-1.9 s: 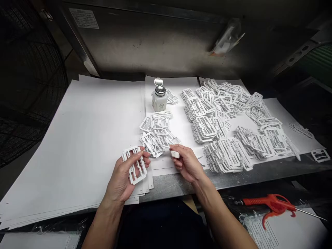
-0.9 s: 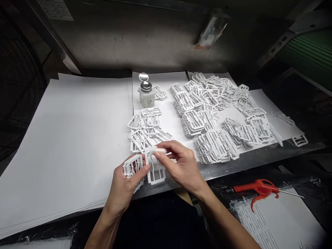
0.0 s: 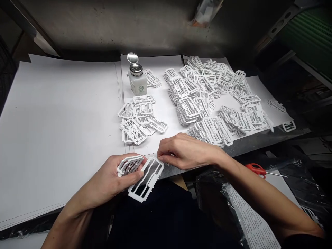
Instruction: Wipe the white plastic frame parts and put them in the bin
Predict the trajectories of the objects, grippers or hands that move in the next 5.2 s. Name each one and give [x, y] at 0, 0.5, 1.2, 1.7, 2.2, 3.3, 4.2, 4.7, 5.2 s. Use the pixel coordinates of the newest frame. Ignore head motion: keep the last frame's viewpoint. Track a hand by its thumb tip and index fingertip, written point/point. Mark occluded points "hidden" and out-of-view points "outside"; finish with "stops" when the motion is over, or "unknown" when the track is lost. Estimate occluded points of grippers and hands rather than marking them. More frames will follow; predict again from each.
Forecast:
stack of white plastic frames: [130, 165] [133, 164] [133, 163] [135, 161] [132, 159] [136, 159] [135, 160] [138, 174] [141, 173]
left hand: [144, 172]/[141, 174] [145, 173]/[145, 173] [147, 170]/[145, 170] [149, 168]/[143, 170] [147, 164]/[140, 167] [151, 164]/[142, 168] [151, 164]/[147, 167] [149, 159]/[159, 167] [155, 160]/[162, 171]
right hand: [164, 158]/[167, 162] [161, 159]/[169, 162] [165, 158]/[166, 161] [161, 159]/[168, 160] [167, 155]/[171, 158] [162, 158]/[169, 158] [162, 162]/[165, 165] [163, 160]/[159, 162] [163, 161]/[165, 164]

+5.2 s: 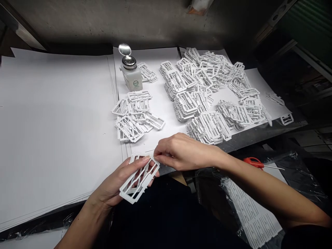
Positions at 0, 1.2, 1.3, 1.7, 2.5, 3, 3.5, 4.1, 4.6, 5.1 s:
white wiping cloth: hidden hidden hidden hidden hidden hidden [174, 143] [161, 142] hidden hidden
white plastic frame: [140, 179] [139, 174] [139, 174] [140, 176] [141, 177] [142, 174] [141, 170] [142, 170] stops
left hand: [152, 158]/[159, 168] [149, 153]/[155, 161] [148, 154]/[155, 161] [151, 156]/[156, 167] [150, 155]/[157, 165] [151, 155]/[157, 161] [145, 150]/[154, 156] [143, 148]/[155, 154] [149, 151]/[155, 158] [151, 152]/[156, 163]
right hand: [160, 158]/[162, 162] [160, 156]/[166, 157] [160, 156]/[163, 157] [159, 157]/[165, 159] [161, 155]/[162, 159] [158, 156]/[166, 157] [164, 147]/[163, 147] [160, 143]/[156, 139] [159, 153]/[161, 153] [160, 154]/[164, 154]

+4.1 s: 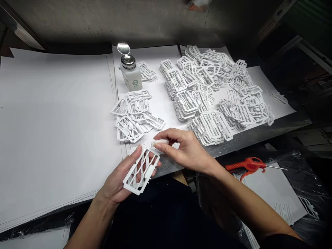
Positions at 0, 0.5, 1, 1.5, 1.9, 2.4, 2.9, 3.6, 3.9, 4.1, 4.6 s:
stack of white plastic frames: [140, 168] [139, 168] [140, 167] [140, 167] [142, 167] [138, 163] [137, 159] [131, 157] [128, 156] stops
white wiping cloth: [161, 142] hidden hidden hidden [155, 147] [142, 162] [136, 180] [155, 172] [154, 168] [153, 171] [149, 180]
white plastic frame: [142, 171] [142, 173] [142, 173] [142, 171] [143, 170] [141, 163] [140, 159] [136, 157] [135, 157] [136, 157] [140, 155]
left hand: [143, 149]/[155, 155] [148, 152]/[155, 158] [151, 152]/[155, 164] [147, 151]/[155, 157] [145, 149]/[155, 155] [142, 143]/[148, 146] [136, 141]/[145, 143] [128, 139]/[140, 140] stops
right hand: [159, 144]/[155, 140] [159, 154]/[161, 154] [160, 155]/[164, 155] [165, 151]/[167, 151] [156, 149]/[152, 145] [145, 168]/[138, 163] [143, 177]/[137, 173] [159, 176]/[151, 172] [157, 173]/[149, 172] [156, 174]/[149, 171] [150, 171]/[154, 179]

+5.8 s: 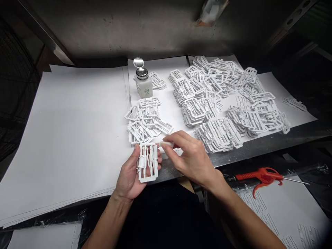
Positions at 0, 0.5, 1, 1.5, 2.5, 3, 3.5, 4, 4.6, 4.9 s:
stack of white plastic frames: [146, 162] [144, 158] [118, 160] [121, 158] [128, 158] [122, 158] [126, 156] [128, 152] [137, 160] [138, 160]
white wiping cloth: [166, 145] [155, 178] [161, 151] [158, 169] [150, 143] [149, 175] [145, 165] [146, 167] [155, 166] [156, 170]
white plastic frame: [148, 163] [146, 157] [121, 160] hidden hidden hidden hidden hidden hidden hidden
white plastic frame: hidden hidden hidden [142, 150] [151, 161] [144, 154] [142, 155] [145, 154] [152, 161] [153, 156]
left hand: [140, 145]/[155, 145] [136, 144]/[152, 139] [124, 148]/[127, 140] [133, 149]/[131, 140] [146, 156]/[141, 146] [139, 151]/[133, 143] [141, 149]/[140, 143] [143, 149]/[141, 146] [149, 151]/[154, 145] [153, 152]/[153, 146]
right hand: [164, 145]/[160, 142] [157, 182]/[150, 179] [157, 139]/[159, 148] [155, 153]/[156, 160] [150, 144]/[147, 140] [155, 175]/[149, 171] [145, 168]/[140, 162] [149, 170]/[143, 168] [157, 165]/[157, 166] [156, 168]/[155, 166]

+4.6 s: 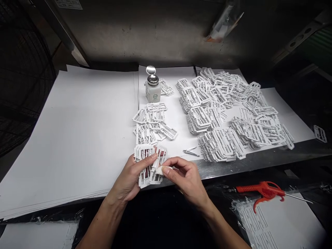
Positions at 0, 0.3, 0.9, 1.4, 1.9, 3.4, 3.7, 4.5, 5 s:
stack of white plastic frames: [144, 163] [146, 162] [146, 173] [145, 173] [145, 171] [152, 169] [147, 168] stops
white wiping cloth: [162, 170] [163, 174] [175, 164] [180, 159] [171, 154] [168, 159] [181, 143] hidden hidden
white plastic frame: [158, 165] [159, 160] [165, 158] [163, 157] [163, 155] [171, 173] [165, 164] [164, 169] [163, 177]
left hand: [157, 154]/[161, 149] [160, 156]/[160, 150] [164, 171]/[160, 156] [163, 171]/[160, 156] [164, 170]/[157, 155] [166, 165]/[163, 148] [162, 166]/[162, 155] [163, 167]/[162, 159] [163, 174]/[163, 171]
right hand: [164, 169]/[163, 169] [163, 172]/[162, 170] [173, 164]/[173, 166] [178, 157]/[176, 157] [174, 154]/[172, 152] [168, 145]/[166, 156] [185, 139]/[183, 140] [181, 150]/[176, 150] [180, 162]/[185, 167]

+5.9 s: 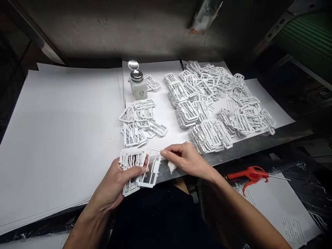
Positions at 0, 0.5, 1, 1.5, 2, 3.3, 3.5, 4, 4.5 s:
stack of white plastic frames: [132, 168] [131, 166] [130, 162] [123, 161] [133, 158] [125, 165] [130, 166] [129, 158] [126, 174]
white wiping cloth: [172, 166] [167, 163] [156, 159] [158, 183] hidden [151, 208] [149, 197] [145, 191] [157, 165]
white plastic frame: [149, 167] [148, 168] [148, 163] [143, 161] [141, 169] hidden hidden hidden hidden
white plastic frame: hidden hidden hidden hidden hidden [141, 162] [137, 174] [136, 175] [141, 168]
left hand: [148, 166]/[149, 159] [145, 157]/[148, 155] [145, 155]/[145, 152] [139, 153]/[138, 151] [143, 154]/[146, 150] [132, 156]/[137, 148] [136, 153]/[140, 146] [139, 149]/[141, 142] [133, 162]/[142, 154]
right hand: [163, 152]/[165, 162] [156, 150]/[158, 159] [154, 165]/[151, 157] [156, 172]/[159, 181] [146, 181]/[152, 184] [141, 201]/[140, 176] [137, 189]/[136, 175] [140, 179]/[140, 171] [143, 154]/[146, 159]

